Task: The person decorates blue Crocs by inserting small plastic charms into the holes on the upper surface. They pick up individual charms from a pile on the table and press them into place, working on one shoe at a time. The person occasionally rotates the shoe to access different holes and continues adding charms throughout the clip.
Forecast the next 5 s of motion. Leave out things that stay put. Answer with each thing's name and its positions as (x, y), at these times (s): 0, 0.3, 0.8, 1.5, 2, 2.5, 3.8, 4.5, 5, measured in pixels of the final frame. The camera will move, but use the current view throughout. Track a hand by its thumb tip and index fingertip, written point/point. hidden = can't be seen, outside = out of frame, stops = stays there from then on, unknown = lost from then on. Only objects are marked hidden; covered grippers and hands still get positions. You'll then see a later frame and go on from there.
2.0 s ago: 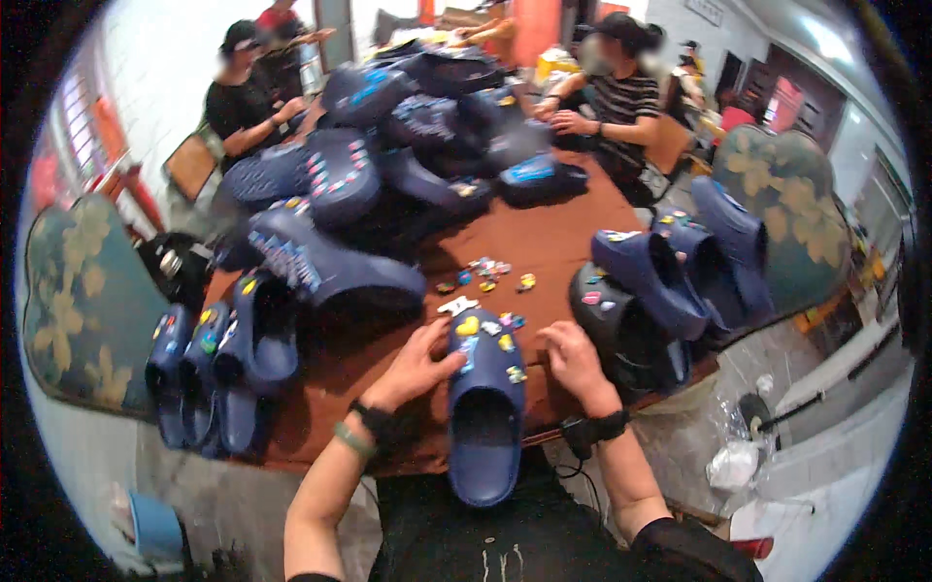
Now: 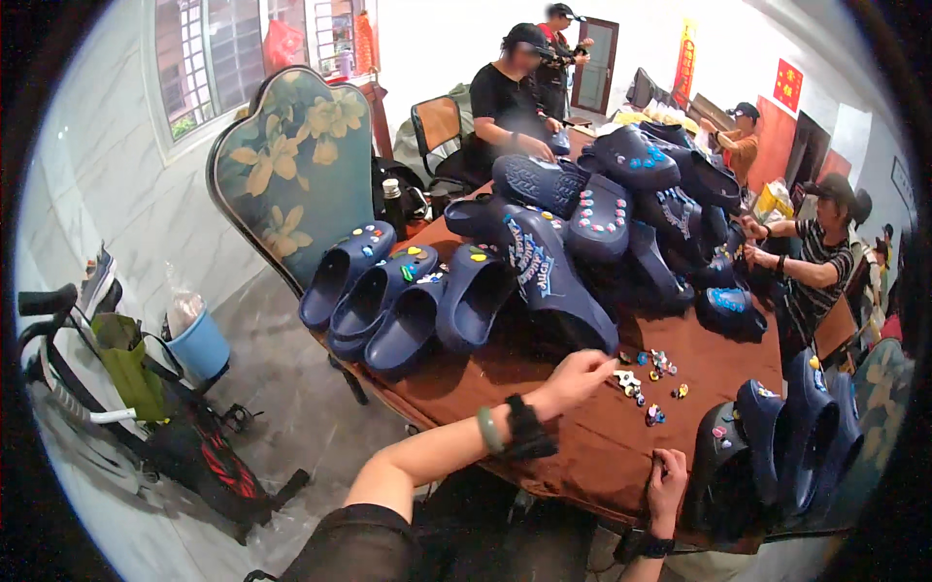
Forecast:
navy clog with yellow and green charms: (473, 297) (473, 297) (479, 292) (448, 295) (560, 453) (583, 461) (577, 462) stops
blue and white lettering charm: hidden hidden hidden (476, 221) (476, 221) (638, 424) (651, 379) (663, 380) (663, 380)
round blue charm: hidden hidden hidden hidden (608, 398) hidden (633, 401) (662, 413) (662, 413)
left hand: (619, 366)/(610, 374) (528, 351)/(514, 330) (463, 302)/(440, 263) (416, 342)/(427, 291) (538, 479)/(537, 418) (623, 446)/(631, 405) (629, 381)/(631, 367) (616, 409)/(611, 396) (603, 394)/(595, 373)
right hand: (658, 463)/(659, 454) (662, 461)/(662, 455) (662, 458)/(662, 454) (650, 464)/(654, 455) (651, 449)/(652, 444) (635, 376)/(629, 375) (656, 367)/(643, 370) (620, 379)/(612, 377) (619, 379)/(610, 377)

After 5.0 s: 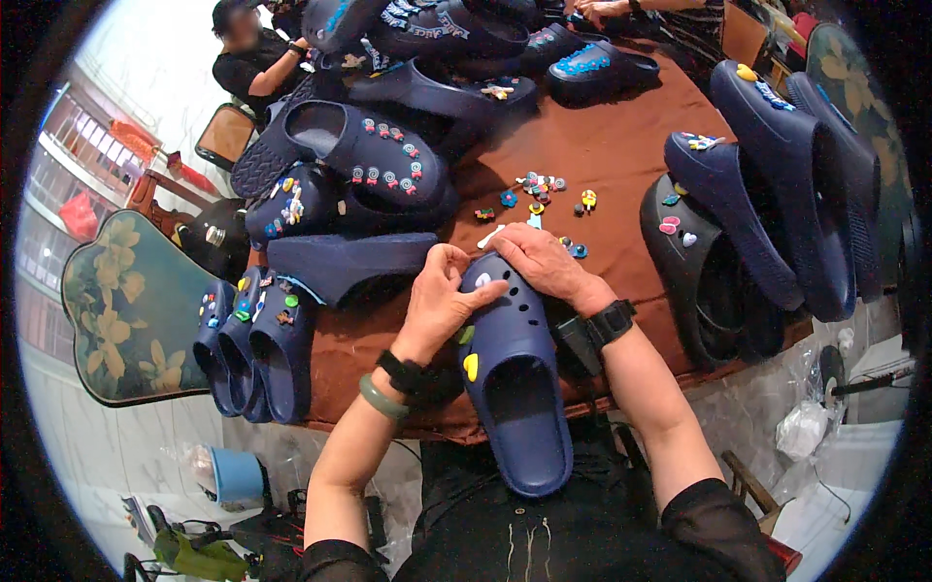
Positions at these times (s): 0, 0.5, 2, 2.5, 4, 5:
navy clog with yellow and green charms: (515, 372) (518, 375) (523, 394) (552, 365) stops
yellow heart charm: (470, 367) (470, 367) (470, 367) (470, 367) (514, 349) (517, 347)
round blue and red charm: hidden hidden (457, 330) (488, 327) hidden (495, 355)
left hand: (491, 275)/(466, 258) (482, 269)/(475, 251) (448, 306)/(451, 320) (519, 321)/(491, 334) (528, 352)/(509, 366) (525, 355)/(501, 360)
right hand: (498, 244)/(492, 246) (500, 245)/(491, 246) (487, 302)/(476, 285) (522, 254)/(513, 240) stops

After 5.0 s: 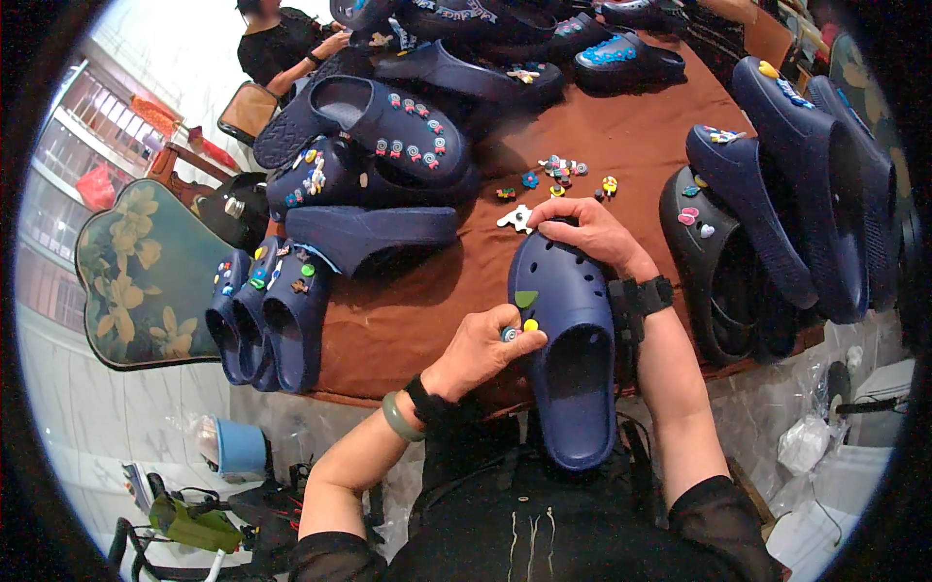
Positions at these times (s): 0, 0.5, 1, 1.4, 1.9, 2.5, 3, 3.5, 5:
navy clog with yellow and green charms: (565, 346) (564, 351) (570, 351) (569, 351) (567, 349) (574, 350) (578, 350) (583, 353) (542, 345)
yellow heart charm: (530, 327) (523, 319) (489, 252) (508, 207) (510, 217) stops
green leaf-shaped charm: (526, 298) (526, 298) (526, 298) (526, 298) (522, 297) (522, 307) (523, 315) (524, 320) (505, 191)
round blue and red charm: (508, 333) hidden hidden hidden (491, 228) (491, 228) (491, 228) (491, 228) hidden
left hand: (538, 336)/(513, 340) (522, 334)/(509, 337) (480, 248)/(484, 268) (503, 201)/(505, 196) (540, 283)/(497, 271) (527, 300)/(524, 282) (546, 332)/(528, 306) (547, 331)/(526, 311) (511, 204)/(508, 183)
right hand: (541, 231)/(531, 228) (542, 229)/(530, 227) (545, 235)/(537, 233) (543, 232)/(532, 231) (541, 233)/(530, 231) (544, 231)/(537, 232) (541, 237)/(531, 236) (539, 242)/(526, 241) (560, 206)/(560, 209)

